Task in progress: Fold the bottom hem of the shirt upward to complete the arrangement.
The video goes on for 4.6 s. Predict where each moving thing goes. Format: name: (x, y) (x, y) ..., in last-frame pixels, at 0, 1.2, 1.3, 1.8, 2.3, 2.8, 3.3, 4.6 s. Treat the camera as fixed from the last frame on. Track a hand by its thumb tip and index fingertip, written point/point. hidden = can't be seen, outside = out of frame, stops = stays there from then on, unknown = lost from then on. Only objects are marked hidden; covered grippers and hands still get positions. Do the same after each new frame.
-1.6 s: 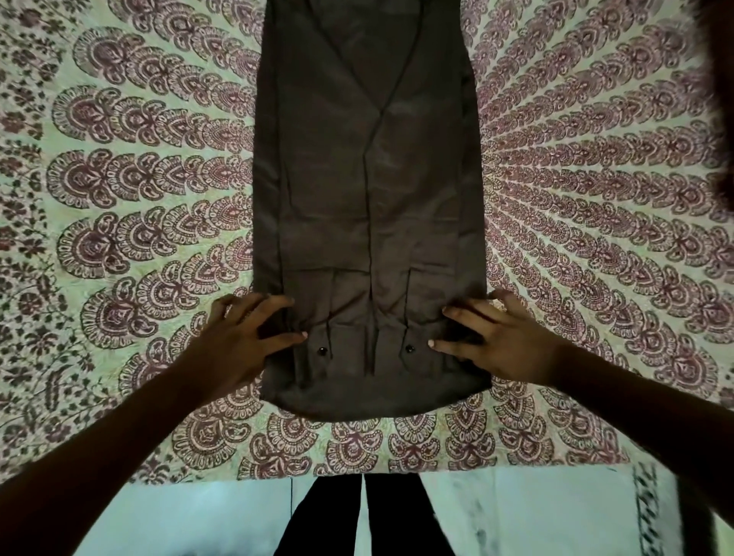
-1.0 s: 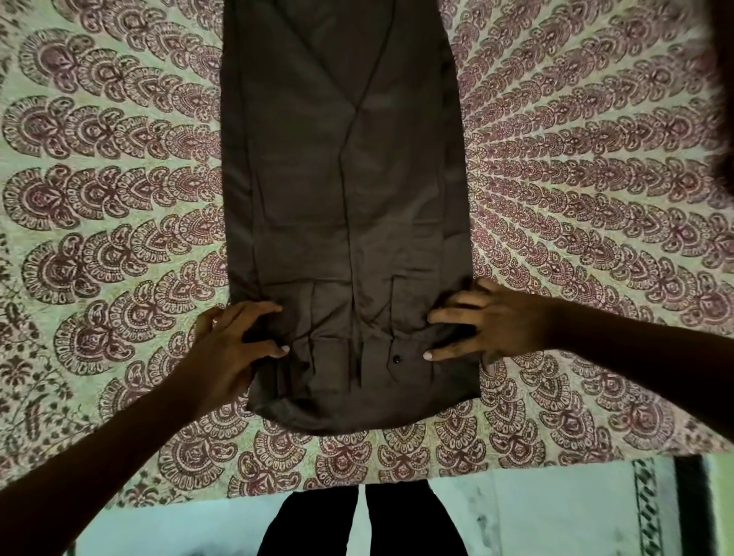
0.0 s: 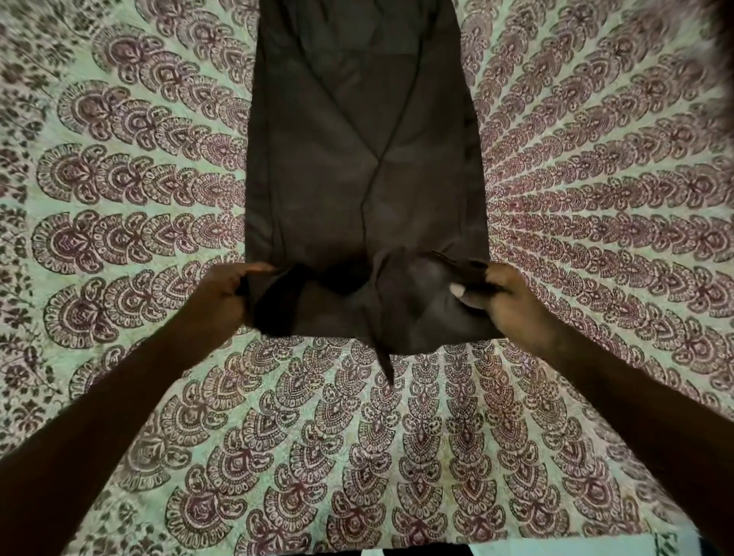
dark brown button-up shirt: (367, 183) (364, 147) (364, 148) (365, 144) (367, 144) (362, 142) stops
left hand: (261, 290)/(293, 283) (275, 192)/(270, 207) (274, 195)/(270, 209) (268, 164)/(265, 164) (271, 150)/(252, 129) (337, 230)/(330, 181) (344, 224)/(332, 171) (319, 250)/(300, 220)
right hand: (450, 290)/(446, 286) (466, 180)/(470, 160) (468, 180)/(473, 164) (448, 162)/(457, 162) (455, 137)/(466, 128) (401, 184)/(417, 155) (390, 205)/(396, 159) (430, 265)/(439, 218)

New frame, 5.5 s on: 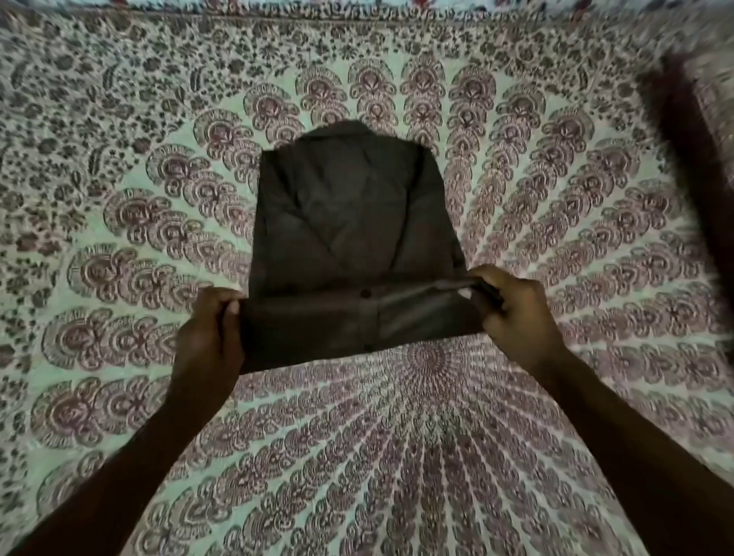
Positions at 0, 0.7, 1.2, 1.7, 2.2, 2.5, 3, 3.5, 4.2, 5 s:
dark brown button-up shirt: (358, 252) (352, 215) (353, 211) (353, 211) (375, 191) (373, 195) (304, 267) (253, 442) outside outside
left hand: (237, 304)/(247, 305) (259, 129)/(249, 132) (332, 219)/(316, 177) (291, 218)/(255, 182) (321, 254)/(315, 244) (316, 272)/(323, 255) (211, 304)/(262, 282) (74, 424)/(101, 405) outside outside
right hand: (470, 293)/(461, 284) (427, 138)/(426, 123) (370, 203)/(391, 166) (359, 191)/(374, 154) (247, 206)/(297, 196) (318, 217)/(341, 199) (271, 306)/(227, 227) (284, 470)/(272, 423) outside outside

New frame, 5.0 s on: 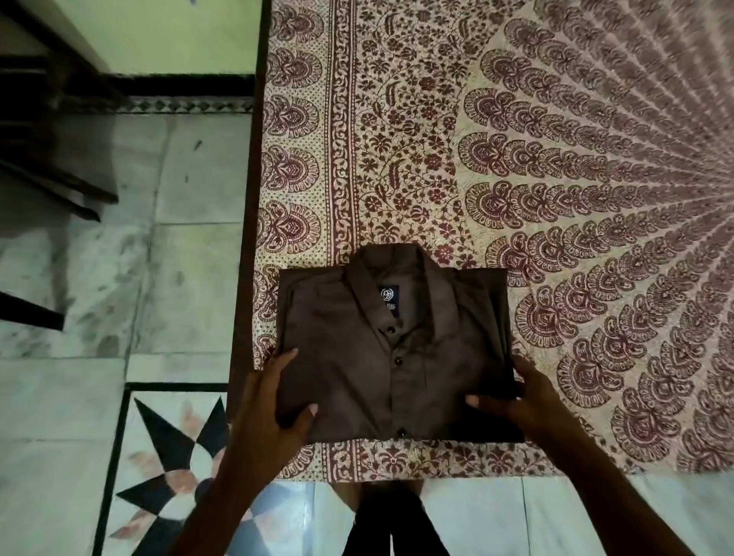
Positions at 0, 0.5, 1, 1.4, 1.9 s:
left hand: (317, 402)/(294, 351) (303, 395)/(282, 353) (309, 292)/(301, 289) (362, 374)/(337, 315) (360, 397)/(329, 341)
right hand: (462, 399)/(482, 355) (475, 387)/(504, 364) (480, 294)/(487, 279) (454, 342)/(489, 308) (445, 419)/(466, 365)

